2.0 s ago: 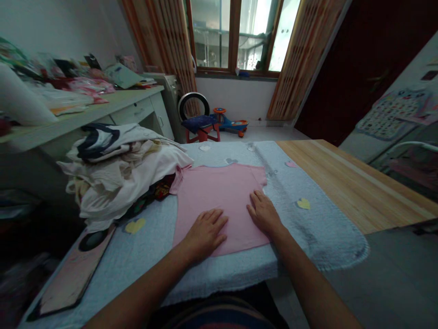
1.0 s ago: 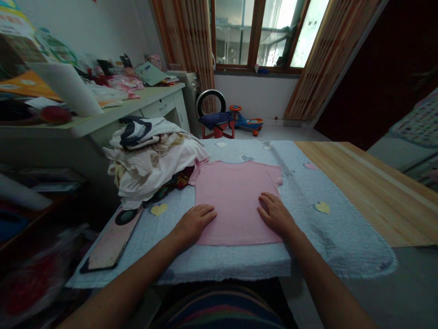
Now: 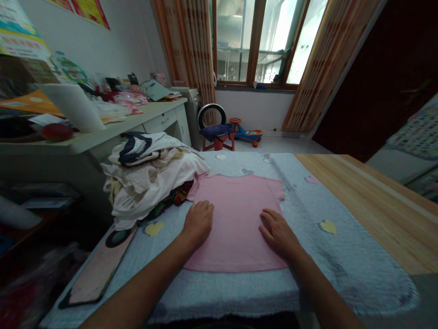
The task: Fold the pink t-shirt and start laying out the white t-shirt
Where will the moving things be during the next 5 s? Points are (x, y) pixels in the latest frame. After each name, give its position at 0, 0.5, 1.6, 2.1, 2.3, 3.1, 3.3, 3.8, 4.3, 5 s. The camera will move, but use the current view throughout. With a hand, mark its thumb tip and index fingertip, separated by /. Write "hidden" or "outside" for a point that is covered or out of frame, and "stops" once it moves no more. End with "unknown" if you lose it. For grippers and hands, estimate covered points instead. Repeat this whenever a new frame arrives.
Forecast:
left hand: (211, 214)/(214, 211) (220, 222)/(218, 205) (224, 183)/(219, 176) (224, 184)/(218, 176) (224, 184)/(218, 175) (221, 183)/(216, 178) (221, 183)/(217, 178) (211, 197)/(213, 190) (198, 196)/(198, 192) (208, 196)/(215, 188)
right hand: (261, 226)/(259, 216) (259, 214)/(259, 215) (236, 189)/(237, 186) (244, 182)/(245, 178) (244, 182)/(248, 176) (252, 182)/(254, 178) (252, 182)/(253, 180) (245, 183)/(246, 176) (239, 187)/(239, 182) (228, 184)/(224, 181)

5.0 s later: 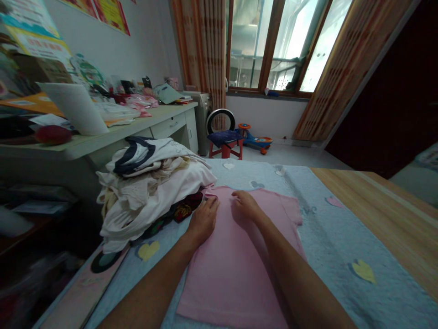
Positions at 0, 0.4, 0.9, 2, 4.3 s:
pink t-shirt: (237, 245) (238, 243) (241, 244) (245, 244) (257, 244)
left hand: (213, 213)/(221, 204) (207, 216)/(212, 218) (207, 219)/(203, 220) (201, 258)/(202, 252) (219, 303)/(227, 286)
right hand: (236, 200)/(231, 195) (221, 205)/(216, 200) (219, 205)/(213, 197) unknown

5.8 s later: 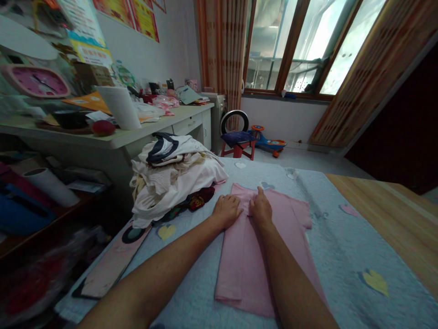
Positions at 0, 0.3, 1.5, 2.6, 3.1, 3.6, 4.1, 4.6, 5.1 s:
left hand: (243, 209)/(240, 204) (235, 191)/(238, 190) (237, 192)/(239, 189) (246, 234)/(245, 218) (245, 262)/(243, 234) (234, 283)/(241, 254) (231, 276)/(235, 276) (236, 264)/(240, 259) (248, 272)/(251, 244)
right hand: (254, 200)/(259, 187) (249, 199)/(247, 196) (243, 203)/(244, 195) (251, 226)/(250, 213) (253, 227)/(249, 215) (243, 238)/(240, 222) (240, 285)/(238, 244) (256, 269)/(251, 259) (276, 259)/(280, 238)

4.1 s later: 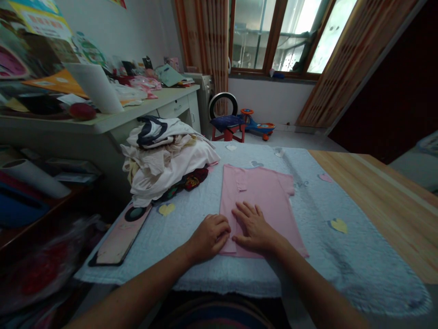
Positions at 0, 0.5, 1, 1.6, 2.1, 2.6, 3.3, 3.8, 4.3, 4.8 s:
left hand: (227, 235)/(231, 235) (231, 226)/(234, 223) (242, 232)/(243, 211) (245, 222)/(244, 205) (252, 201)/(249, 188) (252, 201)/(250, 189) (252, 202)/(250, 189) (251, 202)/(250, 189) (266, 187)/(270, 184) (273, 183)/(278, 180)
right hand: (235, 241)/(232, 212) (248, 228)/(244, 222) (264, 220)/(268, 205) (286, 211)/(284, 204) (289, 192)/(293, 189) (289, 189)/(294, 191) (285, 187)/(286, 178) (279, 187)/(278, 180) (282, 187)/(277, 182) (278, 193)/(282, 189)

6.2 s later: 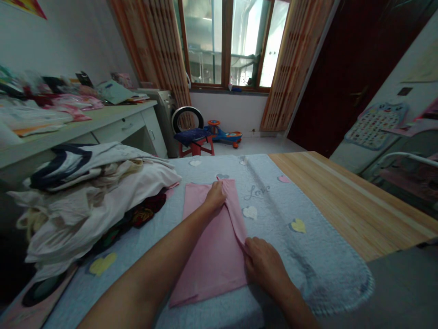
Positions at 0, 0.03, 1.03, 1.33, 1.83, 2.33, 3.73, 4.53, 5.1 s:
left hand: (222, 194)/(225, 184) (222, 194)/(225, 183) (215, 192)/(217, 185) (215, 192)/(217, 184) (217, 197)/(222, 191) (231, 255)/(237, 252) (238, 282)/(235, 287) (231, 296)/(238, 297) (212, 209)/(217, 202)
right hand: (252, 255)/(247, 255) (251, 255)/(247, 255) (249, 266)/(242, 263) (249, 270)/(240, 264) (247, 269)/(243, 270) (250, 270)/(247, 271) (254, 262)/(245, 257) (247, 266)/(238, 258) (230, 280)/(232, 272)

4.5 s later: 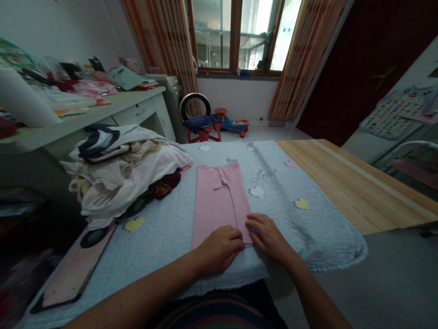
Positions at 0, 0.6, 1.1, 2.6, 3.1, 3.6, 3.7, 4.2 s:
left hand: (240, 252)/(245, 253) (222, 187)/(226, 182) (233, 176)/(229, 170) (229, 183)/(231, 175) (243, 223)/(244, 204) (242, 254)/(253, 240) (241, 255)/(254, 243) (239, 261)/(255, 245)
right hand: (253, 233)/(246, 226) (238, 241)/(240, 236) (243, 235)/(240, 235) (250, 226)/(244, 226) (253, 239)/(248, 231) (250, 218)/(245, 218) (248, 212)/(243, 213) (231, 200)/(230, 190)

